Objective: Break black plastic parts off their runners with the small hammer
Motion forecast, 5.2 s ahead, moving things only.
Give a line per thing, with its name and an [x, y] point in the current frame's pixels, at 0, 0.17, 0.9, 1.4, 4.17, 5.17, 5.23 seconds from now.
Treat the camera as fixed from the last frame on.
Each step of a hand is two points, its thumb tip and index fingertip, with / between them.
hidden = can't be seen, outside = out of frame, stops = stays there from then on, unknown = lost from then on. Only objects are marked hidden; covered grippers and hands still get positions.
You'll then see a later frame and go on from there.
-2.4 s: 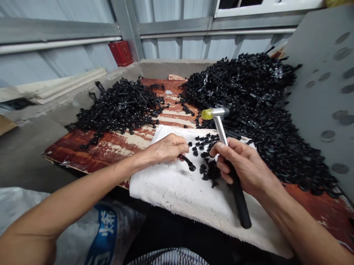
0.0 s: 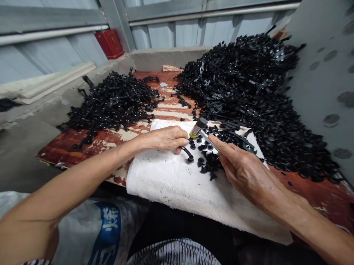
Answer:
small hammer with yellow tip and black handle: [218, 150] [217, 150] [219, 147] [219, 145] [296, 191] [306, 194] [303, 193]
black plastic runner with parts: [239, 138] [239, 138] [239, 138] [239, 138] [239, 138] [252, 148] [245, 155]
right hand: [221, 154]/[206, 136] [222, 156]/[207, 137] [228, 152]/[211, 131] [226, 154]/[211, 132] [287, 164]/[283, 156] [304, 168]/[294, 159] [301, 166]/[289, 157]

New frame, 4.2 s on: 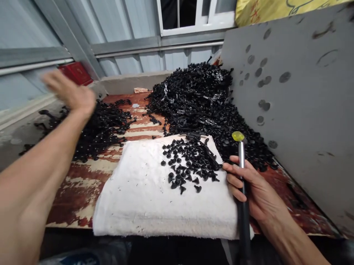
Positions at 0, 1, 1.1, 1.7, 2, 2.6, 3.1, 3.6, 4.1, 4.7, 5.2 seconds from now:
small hammer with yellow tip and black handle: [242, 188] [245, 190] [241, 190] [199, 189] [215, 194] [213, 189] [213, 190] [197, 179] [180, 171] [183, 169] [178, 175]
black plastic runner with parts: [207, 152] [203, 158] [199, 166] [151, 181] [149, 172] [149, 174] [149, 173] [148, 173] [147, 172] [148, 174] [146, 180]
right hand: [229, 167]/[232, 158] [235, 169]/[236, 161] [232, 169]/[231, 160] [185, 178]/[188, 172] [203, 178]/[207, 171] [201, 179]/[204, 172] [201, 179]/[204, 172] [196, 180]/[187, 162] [190, 177]/[172, 159] [188, 173]/[175, 158] [160, 167]/[172, 170]

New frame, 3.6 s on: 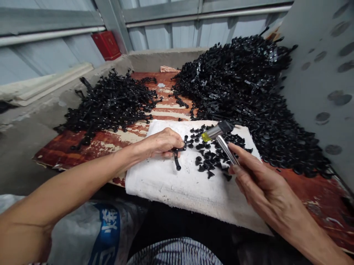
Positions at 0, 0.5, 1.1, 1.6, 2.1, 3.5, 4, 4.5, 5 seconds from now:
small hammer with yellow tip and black handle: [235, 166] [218, 154] [221, 153] [219, 157] [248, 167] [255, 180] [255, 179] [254, 180] [235, 159]
black plastic runner with parts: [176, 151] [176, 150] [176, 152] [178, 156] [181, 141] [185, 141] stops
left hand: [182, 147]/[179, 151] [181, 148]/[179, 150] [182, 149]/[178, 153] [191, 150]/[186, 143] [189, 142]/[186, 143] [192, 143]/[187, 143] [193, 143]/[188, 143] [191, 142]/[187, 142] [190, 142]/[187, 140]
right hand: [234, 166]/[224, 147] [229, 163]/[210, 141] [226, 158]/[212, 140] [201, 146]/[209, 152] [230, 151]/[234, 154] [242, 164]/[242, 166] [243, 166]/[242, 167] [244, 167]/[241, 166] [238, 166]/[226, 140]

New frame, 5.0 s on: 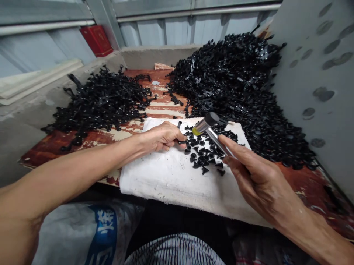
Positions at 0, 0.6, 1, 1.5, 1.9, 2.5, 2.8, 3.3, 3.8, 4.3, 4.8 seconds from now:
small hammer with yellow tip and black handle: [228, 155] [232, 153] [241, 155] [247, 171] [247, 170] [248, 170] [249, 170] [249, 170] [249, 171] [231, 149] [215, 145]
black plastic runner with parts: [180, 137] [180, 138] [177, 132] [178, 145] stops
left hand: [185, 139]/[182, 137] [186, 140]/[180, 139] [182, 138]/[178, 137] [189, 138]/[176, 146] stops
right hand: [231, 161]/[218, 135] [231, 162]/[216, 136] [236, 159]/[232, 136] [242, 159]/[240, 142] [243, 159]/[242, 142] [243, 160]/[241, 142] [244, 160]/[241, 142] [244, 161]/[242, 141] [244, 162]/[243, 142] [229, 154]/[219, 131] [225, 150]/[209, 130]

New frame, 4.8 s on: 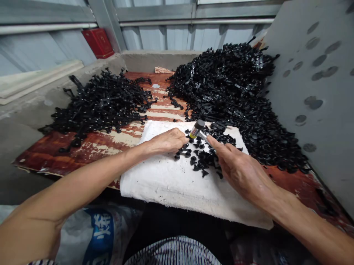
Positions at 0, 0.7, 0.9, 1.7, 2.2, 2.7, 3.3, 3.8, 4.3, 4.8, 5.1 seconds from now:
small hammer with yellow tip and black handle: [216, 149] [229, 148] [217, 156] [233, 171] [237, 173] [237, 173] [230, 161] [226, 137] [210, 144] [267, 152] [267, 169]
black plastic runner with parts: [181, 147] [184, 150] [190, 153] [177, 145] [180, 144] [180, 144] [180, 144] [179, 144] [179, 144] hidden hidden
left hand: [187, 143]/[179, 149] [197, 143]/[182, 152] [197, 144]/[181, 151] [182, 141]/[178, 145] [184, 140]/[179, 146] [184, 141]/[179, 146] [184, 141]/[178, 145] [184, 141]/[176, 145] [185, 142]/[176, 147] [147, 84]/[145, 85] [204, 112]/[203, 112]
right hand: [226, 155]/[210, 134] [211, 143]/[210, 140] [200, 145]/[207, 148] [220, 158]/[222, 167] [225, 163]/[226, 169] [227, 163]/[227, 169] [226, 160]/[217, 143] [224, 142]/[209, 121] [219, 148]/[204, 128] [258, 134]/[260, 124] [263, 145]/[261, 146]

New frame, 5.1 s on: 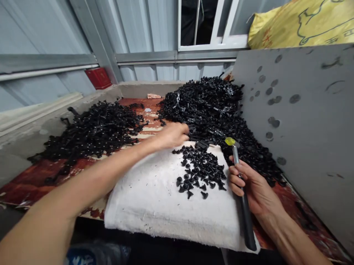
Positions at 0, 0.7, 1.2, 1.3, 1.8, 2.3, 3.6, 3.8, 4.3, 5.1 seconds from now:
small hammer with yellow tip and black handle: [241, 185] [245, 188] [223, 172] [220, 173] [227, 192] [234, 196] [234, 192] [224, 189] [191, 156] [198, 152]
black plastic runner with parts: hidden [200, 138] [193, 155] [191, 161] [165, 164] [163, 160] stops
left hand: [185, 135]/[186, 135] [196, 141]/[196, 142] [197, 150]/[193, 151] [198, 154]/[194, 157] [171, 151]/[168, 154] [170, 150]/[168, 152] [172, 151]/[168, 155] [173, 151]/[168, 155] [171, 150]/[168, 155] [168, 155]/[166, 162]
right hand: [233, 164]/[234, 163] [234, 166]/[237, 163] [208, 155]/[214, 155] [205, 155]/[212, 155] [214, 173]/[219, 173] [224, 176]/[228, 176] [222, 176]/[226, 176] [213, 175]/[212, 171] [196, 163]/[183, 146] [195, 157]/[184, 140]

